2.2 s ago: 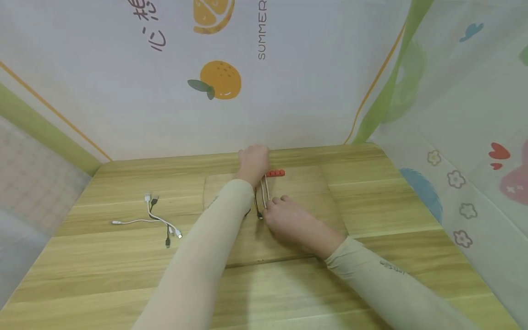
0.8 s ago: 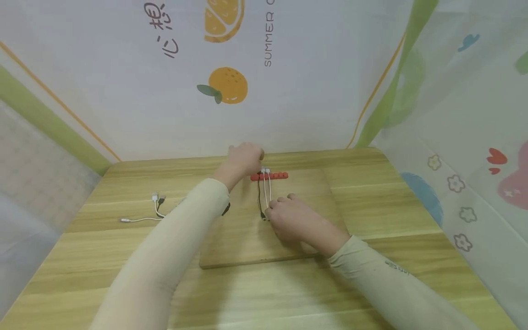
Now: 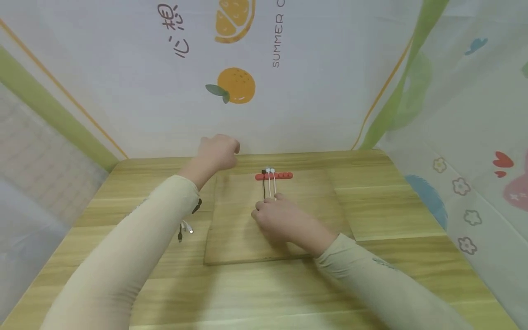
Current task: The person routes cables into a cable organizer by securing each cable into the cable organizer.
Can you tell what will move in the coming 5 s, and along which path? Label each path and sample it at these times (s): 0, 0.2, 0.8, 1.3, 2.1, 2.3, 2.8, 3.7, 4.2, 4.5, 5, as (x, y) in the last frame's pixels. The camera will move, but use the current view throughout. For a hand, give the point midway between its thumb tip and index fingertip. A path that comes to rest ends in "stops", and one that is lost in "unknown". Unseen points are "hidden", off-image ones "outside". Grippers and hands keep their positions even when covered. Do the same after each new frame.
black USB cable: (180, 232) (180, 232) (180, 232) (180, 232) (180, 232) (180, 232) (166, 216) (169, 216) (170, 215) (166, 218) (163, 220)
white USB cable: (171, 211) (171, 211) (171, 211) (171, 211) (171, 212) (174, 211) (188, 204) (187, 204) (192, 197) (191, 205) (191, 205)
left hand: (230, 156) (215, 155) (171, 167) (143, 199) (153, 209) (156, 208) (165, 205) (165, 203) (177, 193) (176, 200) (170, 203)
right hand: (259, 223) (254, 227) (227, 231) (197, 249) (173, 248) (174, 253) (173, 262) (173, 262) (174, 268) stops

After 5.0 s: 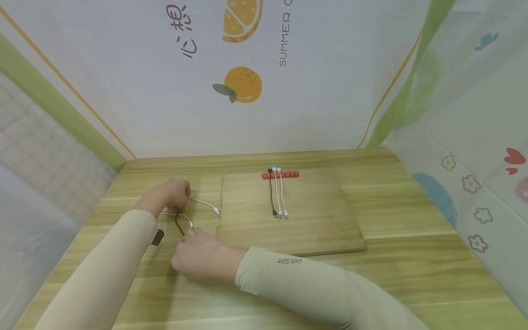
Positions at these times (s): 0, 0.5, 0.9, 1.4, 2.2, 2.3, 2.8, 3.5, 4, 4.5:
black USB cable: (176, 218) (174, 215) (181, 212) (195, 195) (228, 181) (234, 181) (261, 178) (272, 189) (287, 185) (289, 188)
left hand: (178, 201) (170, 197) (178, 199) (194, 178) (228, 162) (234, 162) (259, 157) (272, 166) (277, 169) (280, 170)
right hand: (181, 268) (181, 264) (179, 257) (194, 239) (225, 218) (227, 217) (252, 215) (276, 215) (287, 209) (290, 211)

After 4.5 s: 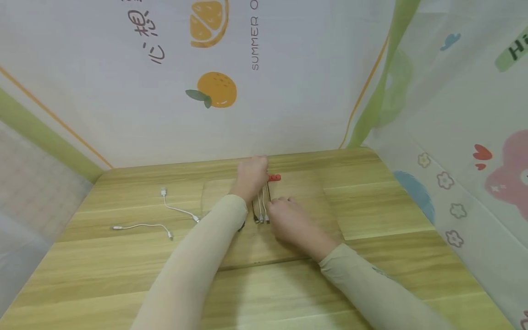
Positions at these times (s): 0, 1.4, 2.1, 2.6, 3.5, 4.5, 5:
white USB cable: (146, 225) (146, 225) (146, 225) (146, 225) (146, 225) (138, 227) (133, 239)
left hand: (261, 174) (263, 171) (261, 177) (245, 169) (141, 195) (107, 236) (111, 241)
right hand: (270, 216) (267, 216) (272, 227) (264, 222) (212, 232) (161, 254) (160, 264)

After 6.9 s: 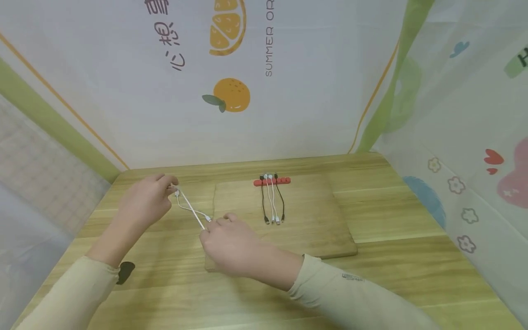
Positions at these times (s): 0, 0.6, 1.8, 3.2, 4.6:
white USB cable: (191, 207) (230, 193) (284, 193) stops
left hand: (171, 189) (216, 166) (280, 165) (282, 177) (267, 170)
right hand: (207, 248) (239, 239) (285, 228) (287, 224) (283, 226)

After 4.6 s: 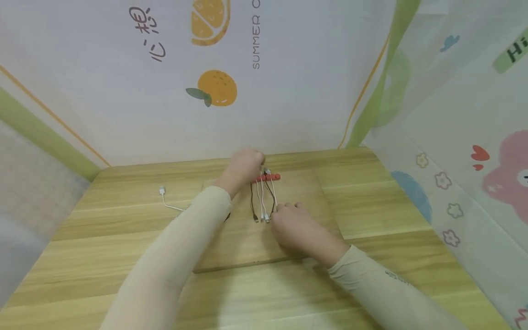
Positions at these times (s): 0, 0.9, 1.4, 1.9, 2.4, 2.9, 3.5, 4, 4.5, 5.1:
white USB cable: (173, 207) (173, 207) (173, 207) (173, 207) (173, 207) (173, 207) (167, 210) (164, 212) (166, 214) (160, 223)
left hand: (256, 167) (270, 182) (264, 175) (229, 162) (190, 165) (164, 177) (161, 192) (154, 203) stops
right hand: (272, 225) (278, 230) (275, 225) (260, 220) (240, 219) (215, 220) (182, 233) (176, 242) (179, 245) (181, 249)

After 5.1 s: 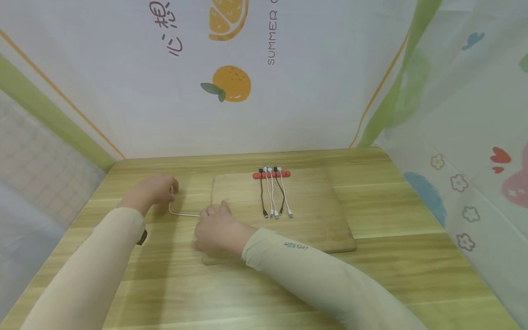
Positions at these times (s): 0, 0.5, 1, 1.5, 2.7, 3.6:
white USB cable: (180, 214) (179, 204) (177, 198) (177, 197) (201, 180) (259, 167)
left hand: (169, 198) (167, 186) (167, 178) (167, 176) (193, 155) (234, 144)
right hand: (192, 241) (192, 241) (187, 225) (196, 220) (216, 207) (255, 198)

